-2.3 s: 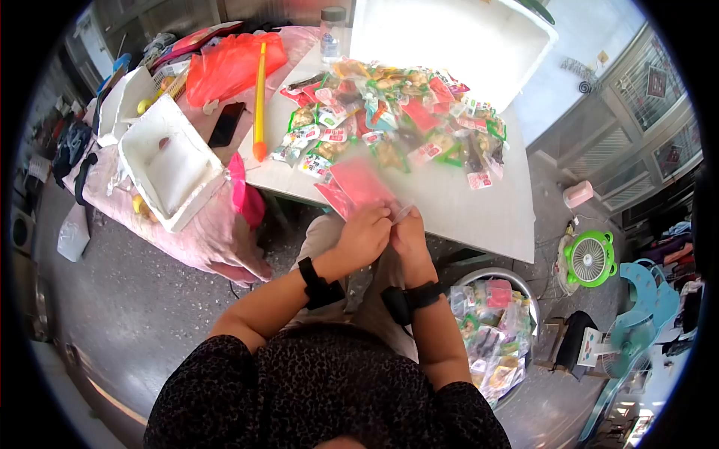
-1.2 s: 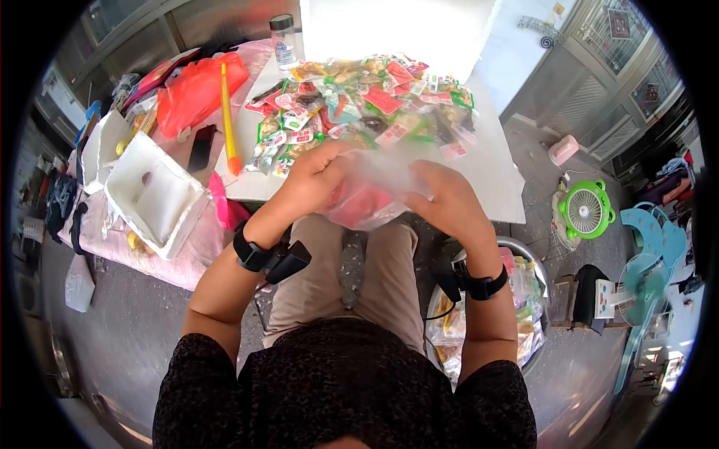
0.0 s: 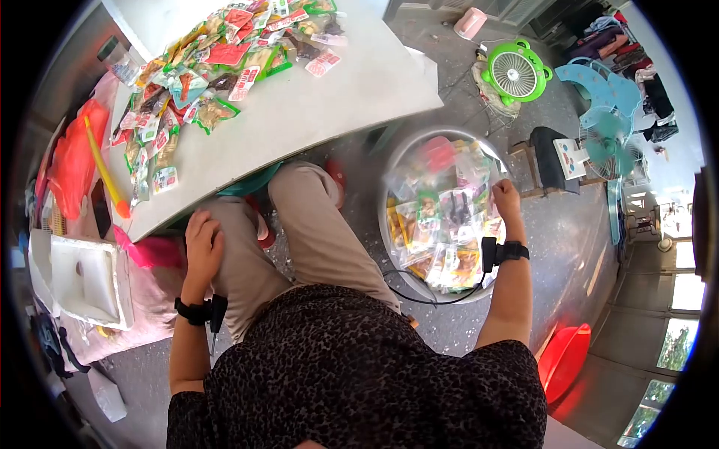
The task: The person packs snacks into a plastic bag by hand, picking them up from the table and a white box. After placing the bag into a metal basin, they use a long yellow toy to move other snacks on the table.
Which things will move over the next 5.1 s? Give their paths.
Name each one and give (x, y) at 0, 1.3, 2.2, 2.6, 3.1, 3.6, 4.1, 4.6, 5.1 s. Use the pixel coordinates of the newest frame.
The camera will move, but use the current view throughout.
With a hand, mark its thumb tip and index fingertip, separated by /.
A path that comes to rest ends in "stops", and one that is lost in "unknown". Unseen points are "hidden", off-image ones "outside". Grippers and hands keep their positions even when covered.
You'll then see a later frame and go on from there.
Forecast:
clear plastic bag of red snack packets: (436, 171) (338, 236) stops
clear plastic zip bag: hidden hidden (100, 271) (151, 219) (150, 208) (115, 233) (173, 185) stops
green-edged snack packet: (213, 111) (213, 111) (213, 111) (213, 111) (213, 111) (213, 111) (250, 145) (246, 166) (220, 160)
left hand: (217, 234)/(216, 225) (116, 285)/(105, 279) (98, 290)/(100, 292) (187, 231)/(184, 242) (160, 244)/(161, 245) (139, 249)/(131, 242) (209, 181)/(203, 166) (212, 180)/(208, 157) (212, 180)/(208, 158)
right hand: (496, 186)/(497, 188) (307, 180)/(303, 169) (280, 205)/(275, 196) (194, 206)/(196, 204) (180, 190)/(184, 189) (181, 163)/(176, 150) (260, 142)/(251, 136) (241, 146)/(233, 144) (242, 152)/(239, 151)

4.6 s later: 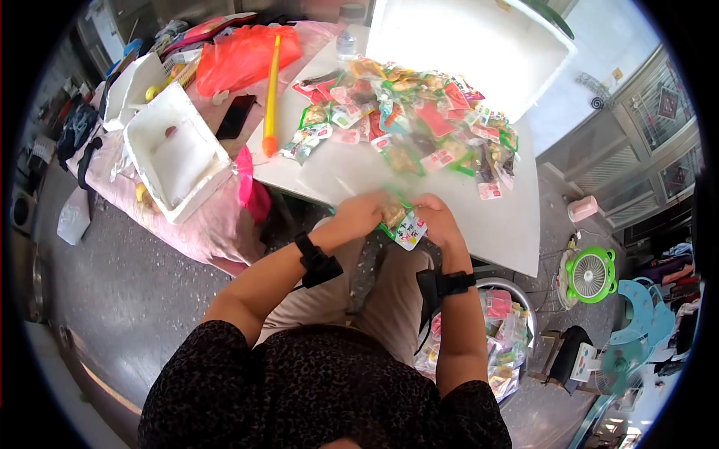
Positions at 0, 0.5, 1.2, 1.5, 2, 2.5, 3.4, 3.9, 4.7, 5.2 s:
clear plastic zip bag: (346, 180) (346, 179) (351, 174) (347, 175) (346, 184) (346, 184) (353, 180) (344, 185) (349, 184) (379, 197)
green-edged snack packet: (400, 221) (384, 199) (360, 174) (358, 175) (359, 179) (359, 179) (358, 174) (349, 177) (336, 174) (385, 208)
green-edged snack packet: (401, 157) (401, 157) (401, 157) (405, 155) (408, 218) (412, 249) (386, 208) (343, 192) (326, 181) (356, 207)
left hand: (378, 211)/(387, 192) (376, 210)/(384, 191) (372, 207)/(384, 184) (374, 210)/(383, 186) (406, 245)/(400, 207) (398, 240)/(408, 240) (382, 211)/(377, 210) (372, 223)/(369, 220) (342, 218)/(354, 203) (363, 157)/(374, 149)
right hand: (415, 208)/(411, 201) (409, 211)/(406, 207) (413, 171)/(410, 164) (419, 166)/(417, 163) (411, 229)/(412, 224) (439, 253)/(426, 240) (403, 207)/(400, 201) (373, 200)/(370, 202) (394, 198)/(389, 189) (446, 187)/(444, 179)

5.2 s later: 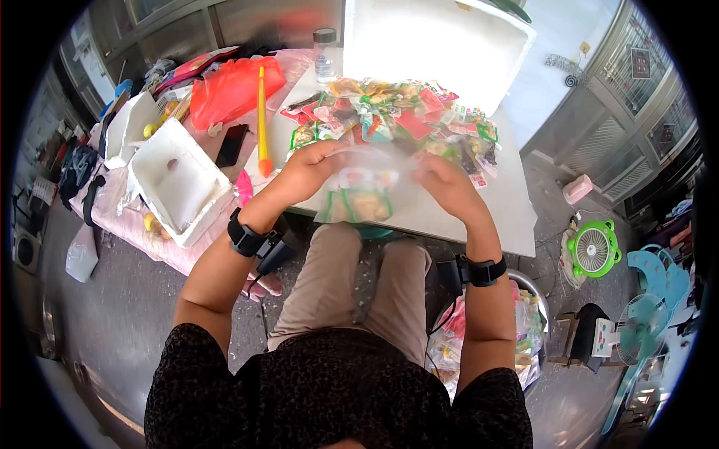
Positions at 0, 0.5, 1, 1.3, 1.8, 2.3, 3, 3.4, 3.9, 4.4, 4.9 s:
clear plastic zip bag: (362, 191) (424, 245) (430, 251) (441, 249) (428, 290) (508, 309) (493, 290) hidden hidden hidden hidden
green-edged snack packet: (368, 200) (431, 255) (432, 258) (426, 246) (478, 289) (506, 314) hidden hidden hidden hidden hidden
green-edged snack packet: (343, 202) (419, 250) (419, 256) (412, 249) (468, 291) (498, 314) hidden hidden hidden hidden hidden
clear plastic zip bag: hidden hidden hidden hidden hidden hidden hidden hidden (205, 201) (235, 183) (311, 200)
left hand: (343, 159)/(352, 152) (392, 226)/(402, 202) (400, 241)/(409, 235) (404, 237)/(401, 235) (387, 277)/(389, 274) (343, 259)/(347, 250) (302, 236)/(303, 229) (201, 200)/(192, 189) (192, 199)/(191, 203) (252, 202)/(254, 203) (340, 227)/(335, 217)
right hand: (419, 175)/(417, 168) (445, 229)/(445, 227) (476, 239)/(477, 239) (479, 260)/(477, 257) (461, 297)/(461, 293) (522, 314)/(523, 315) (485, 295)/(486, 293) (404, 267)/(407, 256) (401, 265)/(401, 256) (389, 246)/(392, 235) (343, 214)/(343, 219)

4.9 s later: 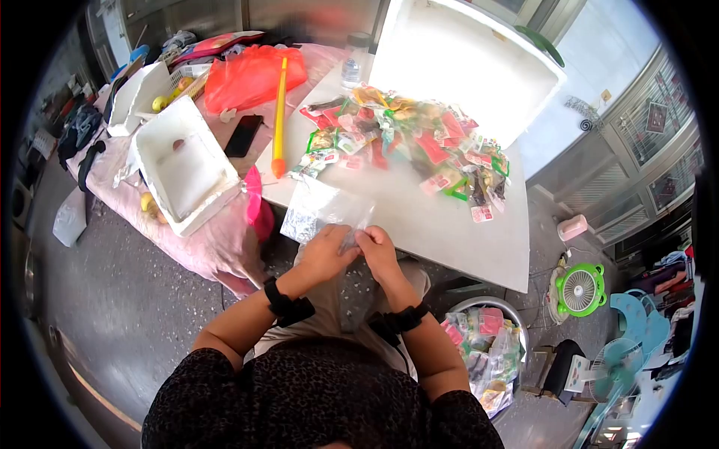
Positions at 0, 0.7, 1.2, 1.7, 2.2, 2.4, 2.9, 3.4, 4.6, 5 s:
clear plastic zip bag: (327, 213) (363, 194) (386, 192) (384, 194) (380, 197) (380, 197) (391, 202) (403, 208) (400, 204) (404, 202)
dark snack packet with red-white label: (418, 172) (418, 172) (418, 172) (418, 172) (440, 194) (460, 228) (434, 248) (419, 232) (408, 209) (410, 202)
left hand: (354, 246)/(349, 235) (371, 235)/(368, 231) (356, 199)/(352, 201) (385, 237)/(389, 231) (390, 233)/(387, 231) (393, 225)/(390, 225) (401, 228)/(400, 227) (404, 242)/(405, 237) (401, 242)/(405, 235) (354, 132)/(348, 119)
right hand: (358, 232)/(355, 237) (375, 222)/(371, 227) (391, 217)/(389, 222) (436, 191)/(436, 190) (454, 212)/(454, 201) (472, 251)/(475, 235) (445, 270)/(446, 250) (425, 250)/(425, 236) (415, 235)/(413, 232) (420, 237)/(421, 233)

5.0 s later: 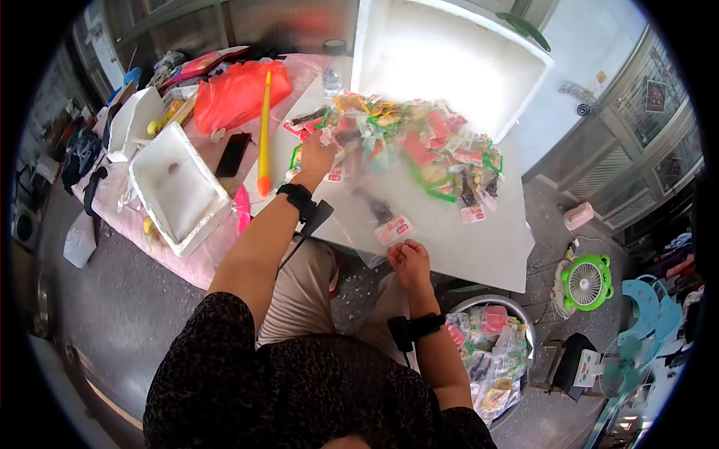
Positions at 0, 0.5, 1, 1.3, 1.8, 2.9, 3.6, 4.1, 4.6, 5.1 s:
dark snack packet with red-white label: (346, 140) (355, 156) (411, 262) (434, 271) (408, 258) (352, 215) (348, 218) (350, 228) stops
dark snack packet with red-white label: (469, 196) (469, 196) (469, 196) (469, 196) (469, 196) (470, 196) (465, 210) (414, 264) (417, 287) (428, 287)
left hand: (331, 145)/(324, 132) (322, 153)/(329, 148) (373, 241)/(374, 232) (386, 256)/(384, 250) (394, 254)/(393, 252) (383, 263)/(389, 244) (379, 260)/(381, 246) (407, 257)/(411, 260) (412, 267)/(416, 272) (384, 262)/(384, 255)
right hand: (404, 245)/(405, 240) (423, 244)/(423, 238) (439, 279)/(437, 273) (455, 292)/(451, 289) (425, 267)/(418, 262) (460, 222)/(465, 221) (469, 233)/(473, 226) (427, 292)/(427, 281) (437, 296)/(427, 281) (443, 297)/(440, 289)

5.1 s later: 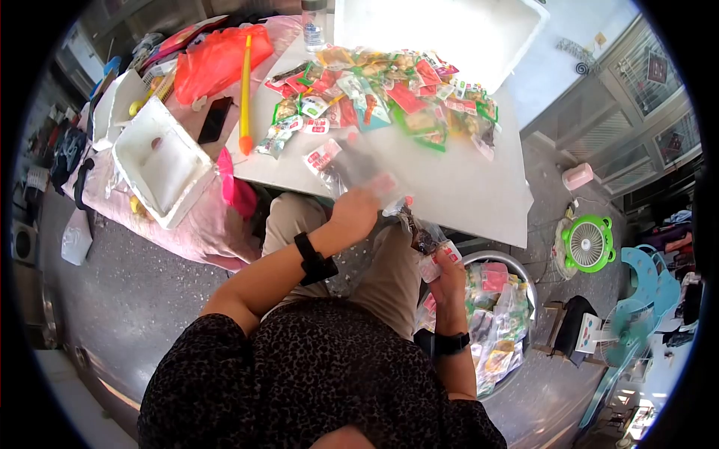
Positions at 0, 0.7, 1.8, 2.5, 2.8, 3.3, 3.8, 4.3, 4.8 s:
clear plastic zip bag: (352, 171) (353, 174) (346, 166) (349, 165) (349, 168) (368, 177) (446, 221) (482, 332) (441, 345)
dark snack packet with red-white label: (366, 171) (367, 170) hidden hidden hidden (376, 178) (459, 218) hidden hidden
dark snack packet with red-white label: (335, 174) (336, 173) (326, 171) (329, 169) (329, 170) (349, 173) (429, 225) hidden hidden
dark snack packet with red-white label: (424, 239) (421, 238) (367, 189) (355, 169) (354, 170) (373, 173) (446, 218) hidden hidden
left hand: (375, 212)/(374, 205) (372, 208)/(370, 206) (366, 206)/(367, 199) (371, 206)/(376, 196) (366, 214)/(376, 193) (363, 217)/(372, 204) (360, 244)/(371, 230) (289, 223)/(291, 209) (291, 224)/(292, 211)
right hand: (440, 250)/(437, 240) (436, 249)/(433, 239) (382, 208)/(378, 207) (380, 186)/(380, 182) (389, 201)/(387, 203) (378, 195)/(366, 195) (456, 245)/(456, 235) (482, 346)/(484, 341) (442, 372)/(442, 375)

